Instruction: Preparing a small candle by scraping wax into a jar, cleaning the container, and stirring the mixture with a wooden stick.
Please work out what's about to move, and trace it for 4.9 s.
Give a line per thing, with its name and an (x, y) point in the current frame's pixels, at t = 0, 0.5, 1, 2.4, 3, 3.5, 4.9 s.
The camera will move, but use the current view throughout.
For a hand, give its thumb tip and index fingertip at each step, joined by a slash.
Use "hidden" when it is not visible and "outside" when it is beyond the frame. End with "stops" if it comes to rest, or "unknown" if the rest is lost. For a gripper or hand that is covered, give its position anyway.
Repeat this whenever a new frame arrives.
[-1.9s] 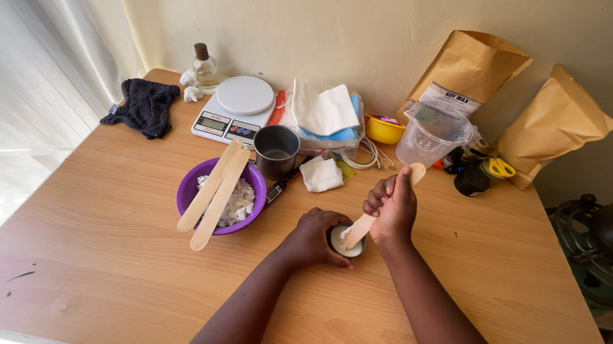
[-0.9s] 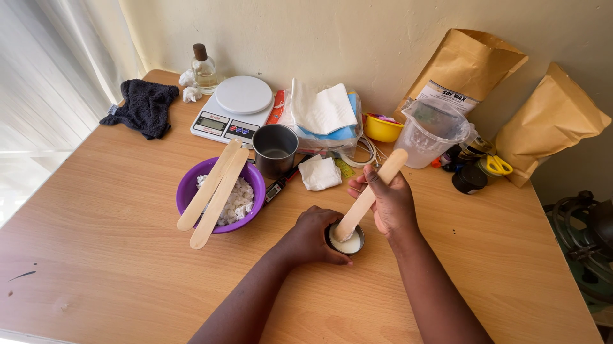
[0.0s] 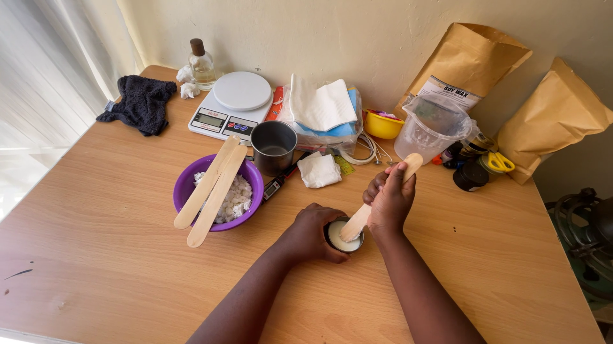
flat wooden stick: (381, 198) (383, 197) (383, 196) (386, 195) (405, 188) (426, 183) (379, 201)
right hand: (404, 161)/(391, 172) (406, 160)/(392, 171) (406, 161)/(391, 171) (409, 161)/(394, 169) (434, 156)/(417, 163) (469, 154)/(444, 162) (404, 188)/(372, 209)

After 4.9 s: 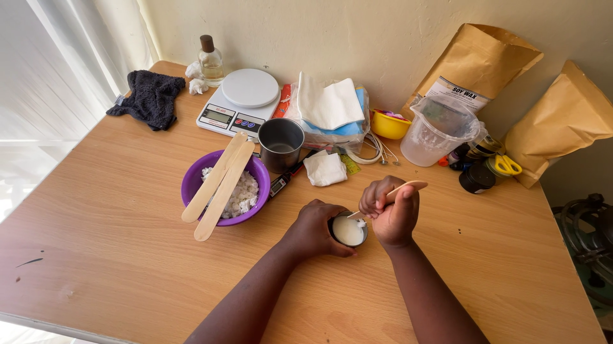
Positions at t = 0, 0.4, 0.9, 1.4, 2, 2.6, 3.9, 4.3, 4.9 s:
small dark jar of white wax: (349, 230) (347, 229) (347, 229) (346, 223) (331, 200) (331, 207) (313, 202) (320, 202) (329, 201)
flat wooden stick: (386, 199) (394, 197) (391, 200) (382, 182) (370, 173) (358, 182) (356, 152) (337, 161) (347, 176)
crumpled white tissue: (198, 87) (198, 87) (198, 87) (198, 87) (198, 87) (198, 87) (198, 87) (194, 96) (292, 95)
left hand: (353, 256)/(349, 215) (352, 254)/(348, 214) (353, 254)/(349, 214) (355, 247)/(345, 207) (352, 216)/(330, 181) (347, 224)/(325, 191) (304, 179)/(308, 173) (287, 180)/(293, 177) (317, 179)/(311, 171)
right hand: (412, 187)/(379, 207) (428, 184)/(389, 204) (423, 190)/(383, 208) (407, 162)/(375, 173) (437, 157)/(379, 142) (354, 176)/(352, 171) (195, 77)/(194, 72) (194, 102)/(190, 97) (299, 85)/(300, 88)

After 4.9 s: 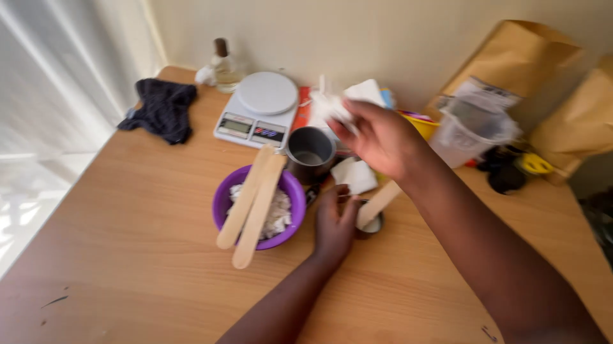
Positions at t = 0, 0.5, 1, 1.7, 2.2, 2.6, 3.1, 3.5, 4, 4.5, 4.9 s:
small dark jar of white wax: (369, 220) (367, 222) (360, 211) (356, 206) (357, 208) (358, 208) (359, 207) (358, 208) (362, 222) (360, 226) (358, 230)
flat wooden stick: (388, 193) (396, 198) (382, 178) (375, 174) (375, 176) (376, 178) (376, 175) (376, 175) (390, 185) (396, 179) (395, 168)
crumpled white tissue: (330, 109) (437, 216) (400, 225) (453, 204) (431, 221) (407, 243) (390, 282) (365, 286) (372, 202) (215, 108) (231, 146)
left hand: (356, 197)/(347, 187) (378, 245)/(363, 196) (374, 227)/(352, 187) (373, 221)/(347, 183) (374, 222)/(349, 184) (376, 225)/(351, 186) (374, 221)/(351, 183) (373, 221)/(349, 185) (382, 239)/(362, 204) (369, 239)/(363, 218) (378, 241)/(372, 213)
right hand: (344, 100)/(343, 103) (439, 224)/(439, 208) (421, 235)/(397, 223) (459, 211)/(455, 192) (448, 227)/(428, 219) (426, 253)/(402, 241) (404, 316)/(387, 285) (383, 296)/(367, 275) (398, 210)/(387, 190) (223, 109)/(214, 99) (235, 140)/(225, 146)

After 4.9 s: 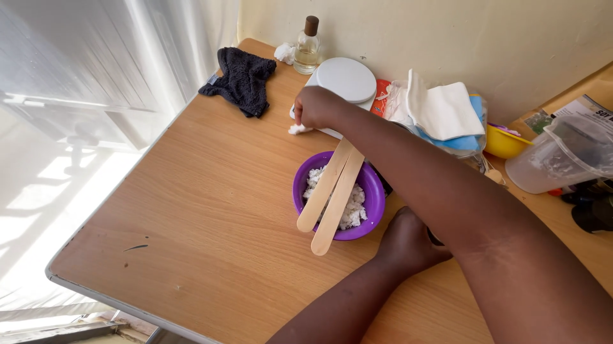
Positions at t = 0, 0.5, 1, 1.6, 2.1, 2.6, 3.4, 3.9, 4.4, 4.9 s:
small dark jar of white wax: (436, 236) (441, 232) (446, 228) (458, 235) (469, 245) stops
flat wooden stick: (493, 177) (485, 181) (469, 207) (486, 211) (522, 216) (539, 217) (533, 219) (528, 219) (527, 219) (520, 221)
crumpled white tissue: (299, 128) (285, 82) (281, 75) stops
left hand: (461, 252)/(453, 221) (456, 246)/(445, 227) (456, 254)/(436, 199) (461, 267)/(457, 219) (471, 272)/(464, 224) stops
right hand: (308, 123)/(297, 128) (290, 84)/(293, 79) (487, 120)/(493, 100) (525, 190)/(506, 191) (544, 174)/(514, 176) (593, 172)/(545, 198) (591, 176)/(552, 199) (588, 177)/(550, 200) (588, 178)/(551, 201) (580, 183)/(544, 204)

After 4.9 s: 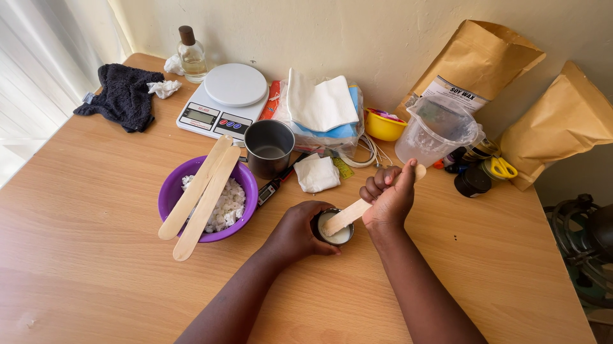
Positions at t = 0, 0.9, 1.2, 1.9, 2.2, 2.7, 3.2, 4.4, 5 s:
flat wooden stick: (374, 200) (388, 197) (385, 196) (378, 199) (376, 200) (375, 199) (387, 195) (368, 203) (383, 197)
left hand: (335, 254)/(335, 208) (335, 252)/(335, 207) (336, 251)/(336, 206) (337, 252)/(336, 205) (337, 252)/(337, 205) (331, 250)/(335, 202) (327, 247)/(332, 194) (330, 247)/(330, 203) (330, 248)/(331, 202)
right hand: (414, 158)/(390, 182) (429, 157)/(400, 182) (427, 157)/(399, 181) (422, 159)/(396, 183) (417, 162)/(393, 185) (418, 161)/(391, 184) (432, 156)/(402, 182) (409, 165)/(387, 188) (428, 160)/(398, 186)

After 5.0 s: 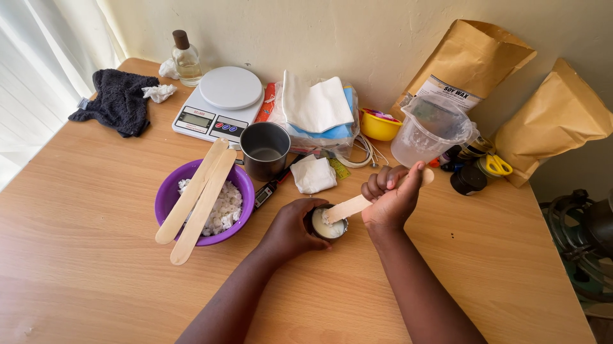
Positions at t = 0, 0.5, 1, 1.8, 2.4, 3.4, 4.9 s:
flat wooden stick: (378, 196) (373, 198) (378, 197) (373, 197) (382, 196) (375, 197) (360, 202)
left hand: (327, 248)/(328, 202) (330, 249)/(328, 202) (326, 249)/(329, 194) (330, 247)/(325, 205) (326, 250)/(333, 203) (333, 253)/(332, 204) (163, 181)/(153, 174)
right hand: (422, 159)/(394, 185) (417, 162)/(391, 185) (424, 160)/(396, 185) (414, 159)/(390, 184) (427, 157)/(398, 182) (419, 160)/(393, 184) (259, 200)/(259, 193)

